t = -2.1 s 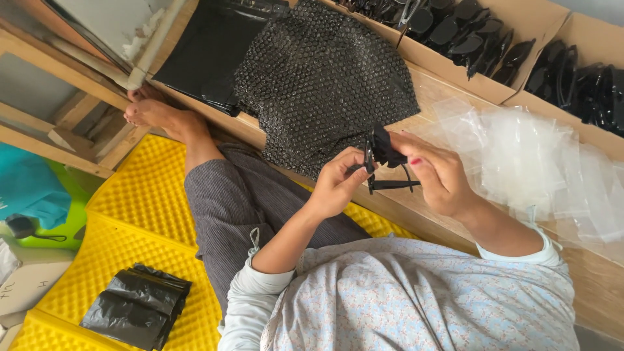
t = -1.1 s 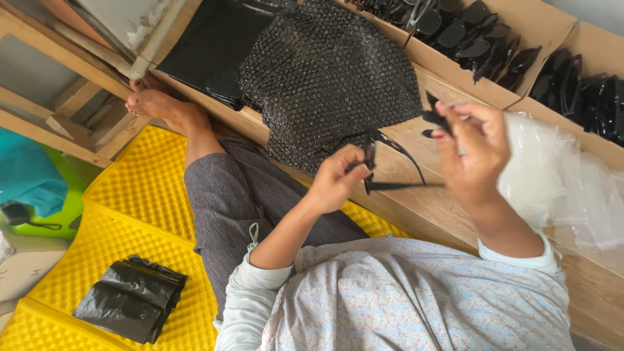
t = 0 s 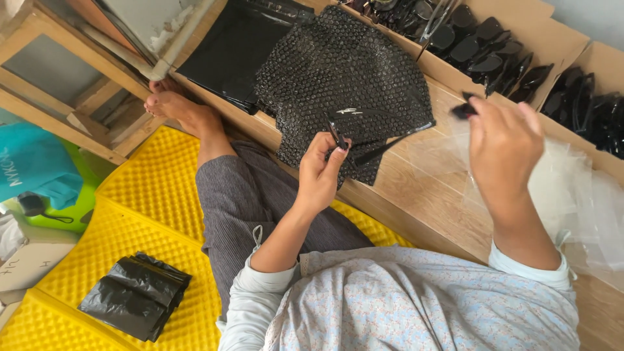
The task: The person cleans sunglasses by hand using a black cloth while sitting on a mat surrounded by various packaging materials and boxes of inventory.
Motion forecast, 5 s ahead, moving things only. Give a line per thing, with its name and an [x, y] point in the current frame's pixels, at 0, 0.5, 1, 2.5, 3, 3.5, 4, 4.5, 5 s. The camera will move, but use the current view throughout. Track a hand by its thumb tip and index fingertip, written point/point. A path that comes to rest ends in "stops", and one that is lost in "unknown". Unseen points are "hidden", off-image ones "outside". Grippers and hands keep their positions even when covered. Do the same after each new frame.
black sunglasses with star-decorated arms: [341, 144] [384, 160] [388, 164] [384, 164] [378, 162] [386, 175] [394, 166] [375, 158] [377, 156]
black cleaning cloth: [465, 107] [398, 165] [398, 168] [389, 164] [404, 163] [392, 165] [407, 175] [389, 171] [394, 167]
left hand: [341, 146]/[347, 151] [379, 168]/[381, 169] [386, 174]/[382, 179] [386, 172]/[382, 180] [375, 164]/[385, 158] [382, 179]/[390, 149] [382, 175]/[387, 147] [376, 167]/[379, 152] [383, 170]/[386, 162]
right hand: [475, 116]/[473, 101] [411, 179]/[390, 171] [422, 184]/[381, 163] [387, 194]/[380, 154] [415, 171]/[412, 162] [383, 185]/[382, 172] [390, 172]/[404, 169] [387, 176]/[388, 166] [388, 171]/[398, 168]

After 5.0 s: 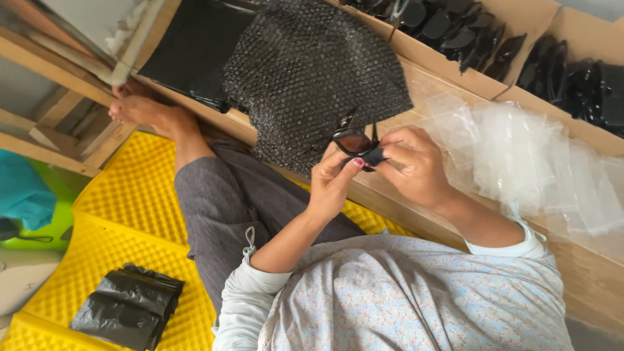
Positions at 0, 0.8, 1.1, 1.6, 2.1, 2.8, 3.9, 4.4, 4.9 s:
black sunglasses with star-decorated arms: [356, 146] [372, 161] [375, 163] [369, 162] [362, 170] [360, 167] [358, 172] [355, 181] [359, 158]
black cleaning cloth: [373, 156] [383, 148] [384, 147] [382, 147] [378, 142] [368, 166] [381, 150] [385, 151] [350, 176]
left hand: [363, 160]/[365, 151] [369, 164]/[369, 171] [373, 167]/[374, 174] [364, 172]/[364, 176] [360, 179]/[358, 179] [358, 194]/[347, 181] [377, 229]/[358, 187] [332, 206]/[360, 197] [305, 178]/[354, 171]
right hand: [368, 160]/[378, 157] [372, 162]/[372, 155] [374, 158]/[380, 156] [404, 154]/[403, 134] [385, 197]/[370, 141] [369, 217]/[352, 176] [392, 213]/[368, 161] [383, 206]/[367, 163] [353, 231]/[336, 193]

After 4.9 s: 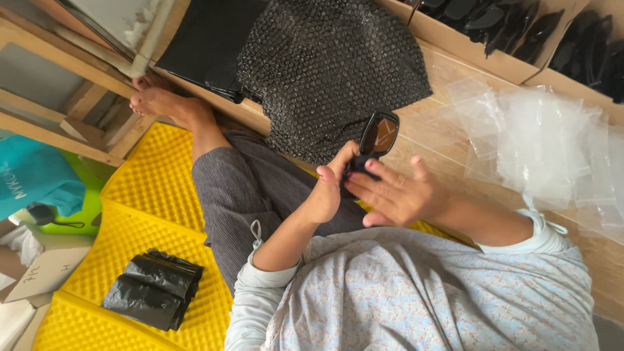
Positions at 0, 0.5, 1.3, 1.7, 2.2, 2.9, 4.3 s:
black sunglasses with star-decorated arms: [372, 148] [376, 149] [376, 160] [361, 146] [373, 149] [384, 145] [344, 132]
black cleaning cloth: [363, 167] [366, 166] [392, 163] [392, 158] [386, 159] [376, 156] [382, 140]
left hand: [317, 169]/[368, 161] [324, 179]/[373, 161] [353, 174]/[358, 131] [344, 146]/[359, 141] [353, 157]/[364, 156] [379, 168]/[387, 151] [340, 137]/[336, 131]
right hand: [366, 223]/[348, 184] [371, 200]/[355, 173] [380, 181]/[367, 175] [391, 161]/[407, 159] [398, 153]/[394, 167] [375, 167]/[371, 157] [384, 147]/[374, 140]

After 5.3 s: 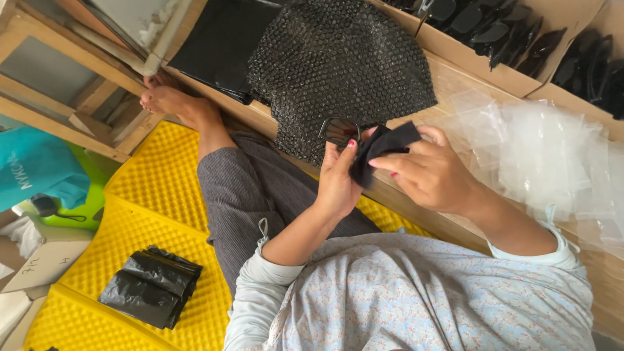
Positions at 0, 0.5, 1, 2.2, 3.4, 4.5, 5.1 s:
black sunglasses with star-decorated arms: [356, 137] [353, 134] [347, 134] [412, 121] [395, 138] [357, 130] [367, 142]
black cleaning cloth: [382, 148] [372, 156] [364, 144] [398, 153] [392, 161] [385, 135] [403, 140]
left hand: [353, 142]/[352, 129] [349, 141]/[347, 126] [344, 142]/[344, 126] [402, 173]/[397, 160] [389, 168]/[382, 169] [358, 140]/[361, 152] [369, 149]/[372, 156]
right hand: [393, 163]/[372, 157] [390, 152]/[372, 154] [366, 183]/[362, 135] [391, 142]/[400, 139] [395, 161]/[405, 154] [400, 158]/[381, 152] [396, 146]/[382, 136]

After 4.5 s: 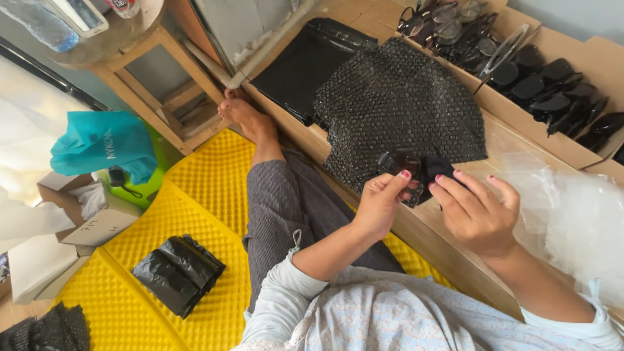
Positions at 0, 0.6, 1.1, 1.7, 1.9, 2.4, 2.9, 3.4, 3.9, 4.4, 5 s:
black sunglasses with star-decorated arms: [408, 165] [415, 178] [466, 161] [450, 162] [446, 174] [448, 160] [451, 156] [459, 167] [460, 169] [446, 170] [454, 161]
black cleaning cloth: [437, 172] [453, 180] [449, 173] [427, 184] [421, 185] [435, 186] [449, 165] [446, 172] [440, 177] [430, 180] [434, 185]
left hand: [407, 174]/[408, 186] [416, 185]/[417, 192] [382, 173]/[393, 168] [435, 206]/[433, 192] [429, 200]/[423, 188] [422, 190]/[428, 180] [445, 165]/[438, 159] [446, 172]/[440, 171] [437, 182]/[433, 170] [440, 182]/[433, 170] [437, 194]/[430, 184]
right hand: [449, 195]/[430, 187] [446, 185]/[433, 173] [470, 163]/[475, 170] [432, 178]/[438, 174] [427, 181]/[435, 178] [448, 172]/[450, 178] [463, 169]/[463, 156] [463, 176]/[459, 173] [437, 183]/[458, 156] [445, 192]/[460, 146] [448, 175]/[467, 134]

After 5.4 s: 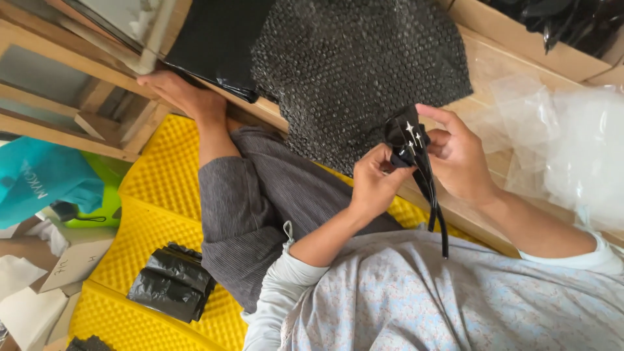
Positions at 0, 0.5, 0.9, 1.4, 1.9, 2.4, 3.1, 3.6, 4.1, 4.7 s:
black sunglasses with star-decorated arms: [409, 142] [393, 147] [387, 158] [368, 158] [375, 152] [401, 168] [394, 168] [390, 194] [396, 191] [380, 198]
black cleaning cloth: [400, 154] [383, 178] [394, 175] [399, 165] [394, 148] [414, 155] [428, 122] [388, 153] [378, 163] [398, 172]
left hand: [414, 165]/[397, 168] [380, 152]/[388, 150] [384, 164]/[384, 152] [375, 159]/[377, 142] [389, 155]/[389, 149] [394, 172]/[405, 165] [396, 169]/[404, 149] [398, 190]/[402, 198] [401, 190]/[399, 196] [385, 197]/[391, 193]
right hand: [406, 153]/[420, 106] [406, 159]/[406, 120] [408, 173]/[400, 128] [415, 158]/[405, 119] [398, 163]/[396, 160] [393, 172]/[405, 139] [441, 131]/[452, 127] [410, 192]/[378, 161] [395, 201]/[372, 180] [403, 184]/[398, 189]

